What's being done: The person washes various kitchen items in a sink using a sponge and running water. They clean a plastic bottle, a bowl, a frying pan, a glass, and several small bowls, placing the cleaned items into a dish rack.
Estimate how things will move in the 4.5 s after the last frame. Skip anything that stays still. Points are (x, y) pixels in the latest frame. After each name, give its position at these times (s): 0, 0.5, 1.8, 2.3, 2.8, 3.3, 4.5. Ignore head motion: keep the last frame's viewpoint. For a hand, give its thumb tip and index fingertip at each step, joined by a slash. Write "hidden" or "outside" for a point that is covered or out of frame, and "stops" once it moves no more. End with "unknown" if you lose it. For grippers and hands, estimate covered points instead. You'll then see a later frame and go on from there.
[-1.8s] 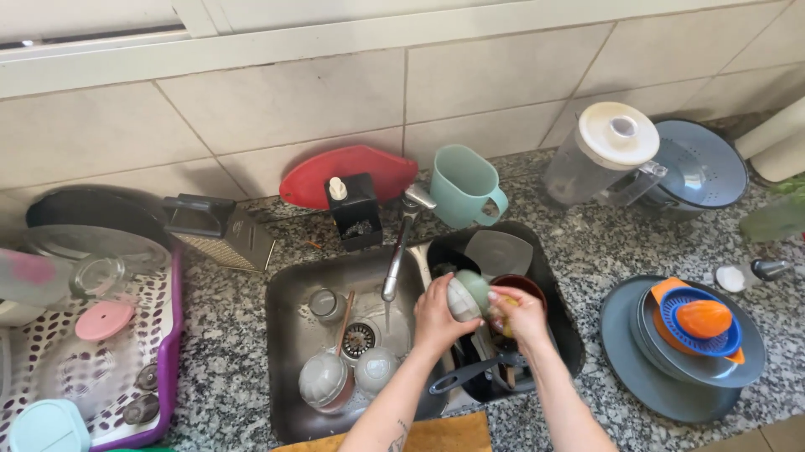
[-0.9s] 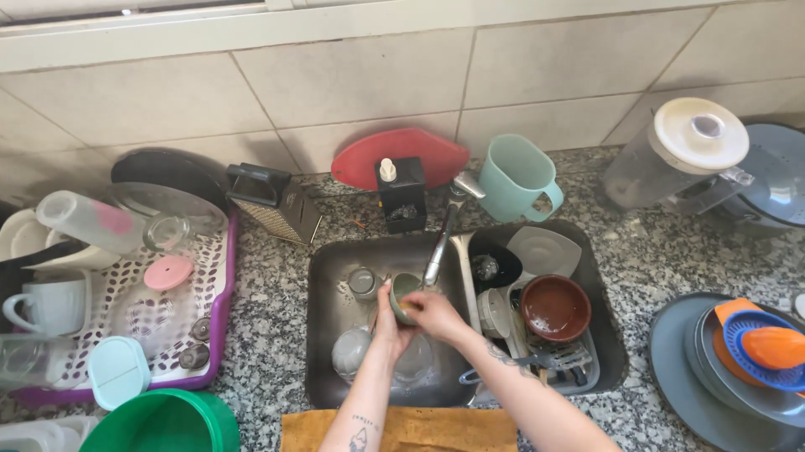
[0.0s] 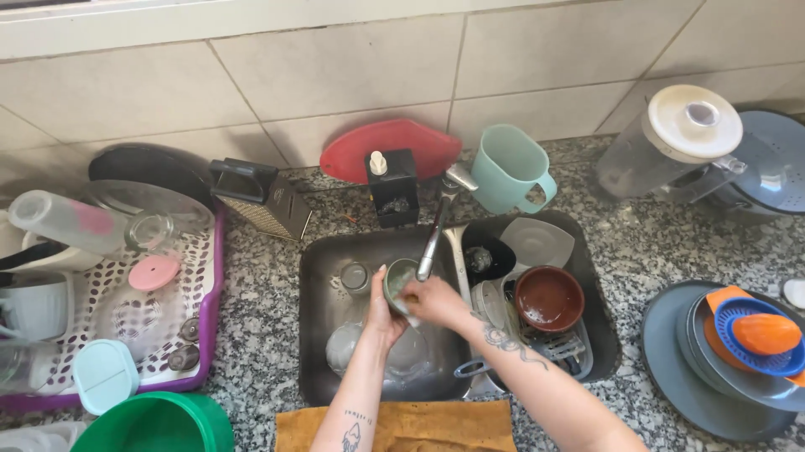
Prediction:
small green bowl: (401, 284) (410, 286) hidden (374, 312) stops
yellow sponge: hidden hidden (437, 284) (435, 309) (434, 332) (433, 355) (433, 355)
small white bowl: (489, 303) (489, 303) (411, 296) (410, 298) (410, 288) (408, 293) (403, 286)
left hand: (385, 268)/(410, 277) (407, 258)/(409, 266) (386, 287)/(410, 287) (391, 282)/(422, 286) (399, 273)/(416, 276) (419, 296)/(404, 270) (404, 310)/(380, 276)
right hand: (406, 302)/(404, 297) (420, 288)/(413, 282) (443, 279)/(440, 268) (417, 294)/(410, 281) (407, 279)/(404, 270) (416, 288)/(416, 309) (423, 296)/(418, 288)

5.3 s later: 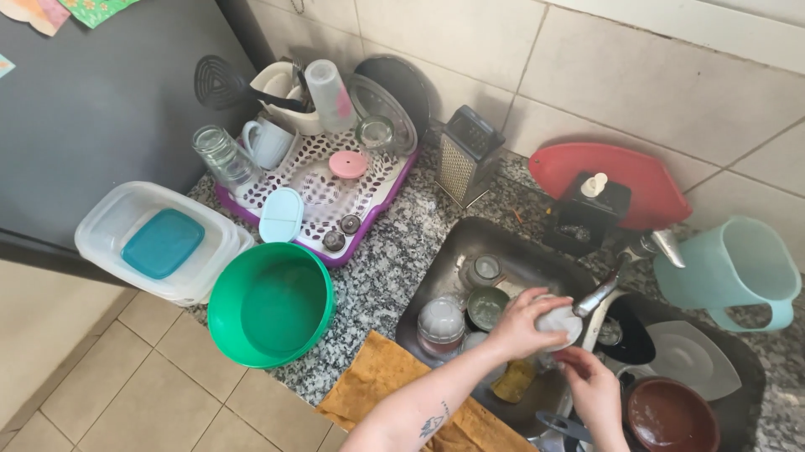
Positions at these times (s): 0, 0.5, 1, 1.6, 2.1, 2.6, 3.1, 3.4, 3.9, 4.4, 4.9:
small green bowl: (487, 308) (487, 308) (487, 308) (487, 308) (522, 316) (535, 313) (532, 310) (561, 315) (398, 226) (323, 178) (329, 192)
small white bowl: (557, 326) (354, 184) (335, 200) (335, 200) (335, 200) (335, 200) (335, 200) (335, 200) (335, 200) hidden hidden
small white bowl: (479, 350) (479, 350) (476, 356) (486, 341) (485, 350) (480, 355) (480, 355) (480, 355) (480, 355) (482, 333) (554, 345)
left hand: (566, 334)/(569, 301) (380, 199)/(356, 171) (425, 233)/(417, 204) (483, 349)/(483, 329) (476, 347)/(480, 339) (483, 361)/(487, 354) (434, 381)/(442, 377) (429, 372)/(439, 360) (403, 251)/(400, 214) (369, 204)/(349, 162) (437, 295)/(444, 272)
right hand: (563, 365)/(556, 353) (511, 336)/(515, 320) (477, 373)/(472, 321) (496, 337)/(500, 321) (523, 339)/(517, 335) (525, 335)/(521, 338) (558, 324)/(561, 314) (585, 344)/(586, 333) (513, 307)/(509, 302) (475, 349)/(492, 313) (586, 337)/(545, 333)

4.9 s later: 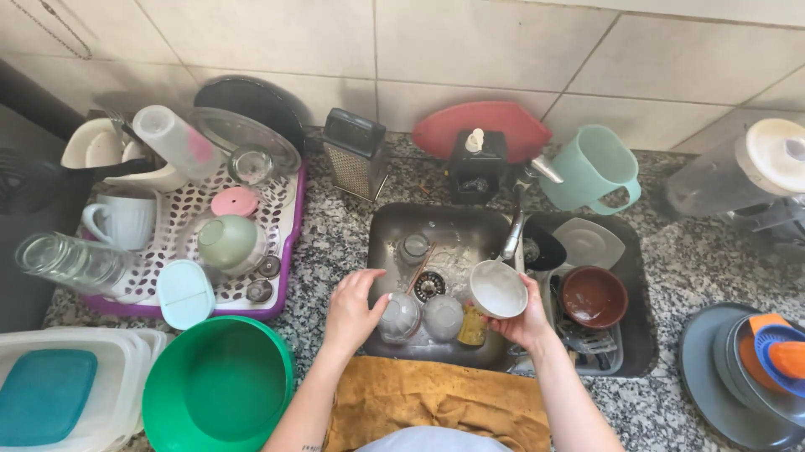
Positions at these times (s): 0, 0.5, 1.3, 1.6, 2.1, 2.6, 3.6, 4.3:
small white bowl: (498, 289) (480, 260) (267, 232) (220, 226) (226, 237) (226, 237) (226, 237) hidden
small white bowl: (443, 316) (443, 316) (443, 316) (437, 316) (480, 265) (498, 288) (426, 303) (225, 228)
left hand: (387, 297)/(384, 273) (374, 314)/(374, 295) (295, 258)/(251, 223) (247, 242)/(192, 211) (315, 283)/(295, 256) (337, 308)/(337, 293) (415, 348)/(423, 285) (229, 226)/(191, 204)
right hand: (519, 271)/(488, 282) (471, 288)/(498, 241) (437, 307)/(440, 276) (444, 336)/(437, 292) (478, 265)/(491, 255) (512, 279)/(480, 280) (425, 335)/(434, 290) (394, 340)/(383, 297)

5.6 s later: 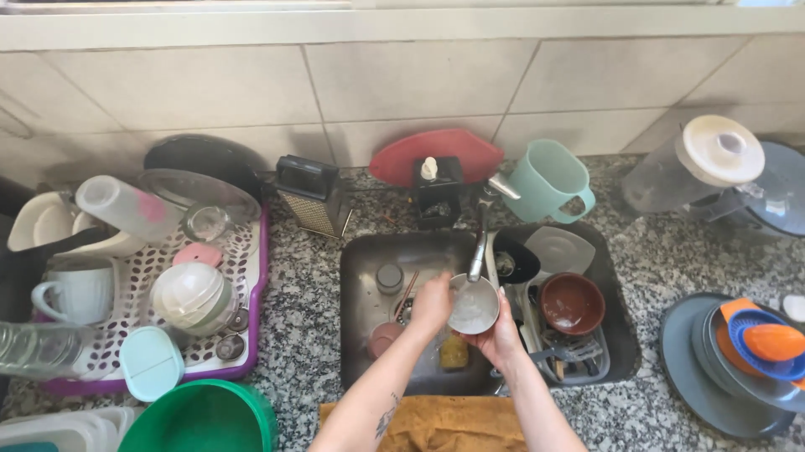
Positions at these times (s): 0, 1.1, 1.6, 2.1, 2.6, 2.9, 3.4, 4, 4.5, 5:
small white bowl: (472, 305) (469, 301) (460, 289) (349, 270) (187, 278) (132, 289) stops
small pink bowl: (386, 339) (386, 339) (386, 339) (386, 339) (380, 341) (447, 289) (465, 286) (458, 290) (358, 327) (174, 283)
left hand: (450, 293)/(451, 283) (443, 289)/(445, 282) (421, 309)/(426, 300) (355, 306)/(310, 260) (200, 283)/(138, 262) (272, 290)/(245, 270) (460, 331)/(466, 313) (422, 338)/(429, 321) (376, 347)/(349, 309) (172, 280)/(135, 262)
right hand: (500, 286)/(471, 296) (487, 326)/(484, 284) (475, 304)/(482, 285) (430, 310)/(425, 306) (384, 360)/(373, 324) (434, 304)/(453, 272) (492, 286)/(473, 284) (481, 279)/(463, 281) (396, 342)/(403, 301) (420, 321)/(418, 308)

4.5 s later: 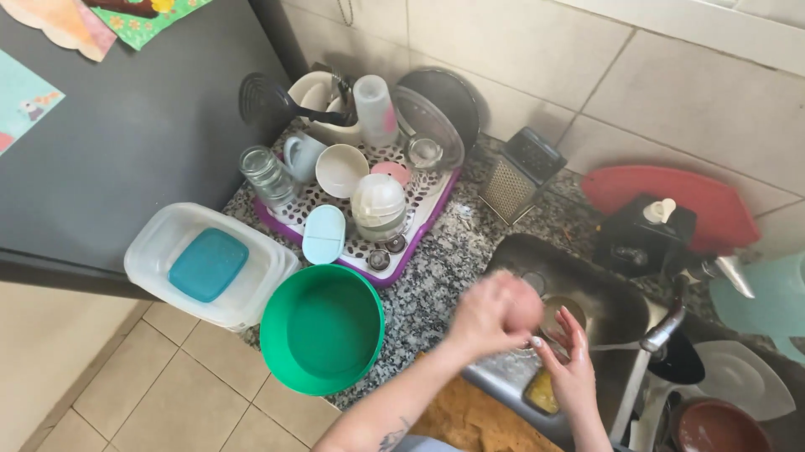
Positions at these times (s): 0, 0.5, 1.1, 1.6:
small white bowl: (341, 169) (341, 169) (382, 151) (390, 181)
small pink bowl: (518, 306) (390, 179) (392, 174) hidden
left hand: (527, 333)/(517, 286) (389, 177)/(371, 148) (362, 165)/(373, 146) (398, 221)/(407, 179)
right hand: (537, 341)/(562, 310) (564, 338)/(566, 325) (565, 313)/(564, 308) (539, 329)/(578, 290)

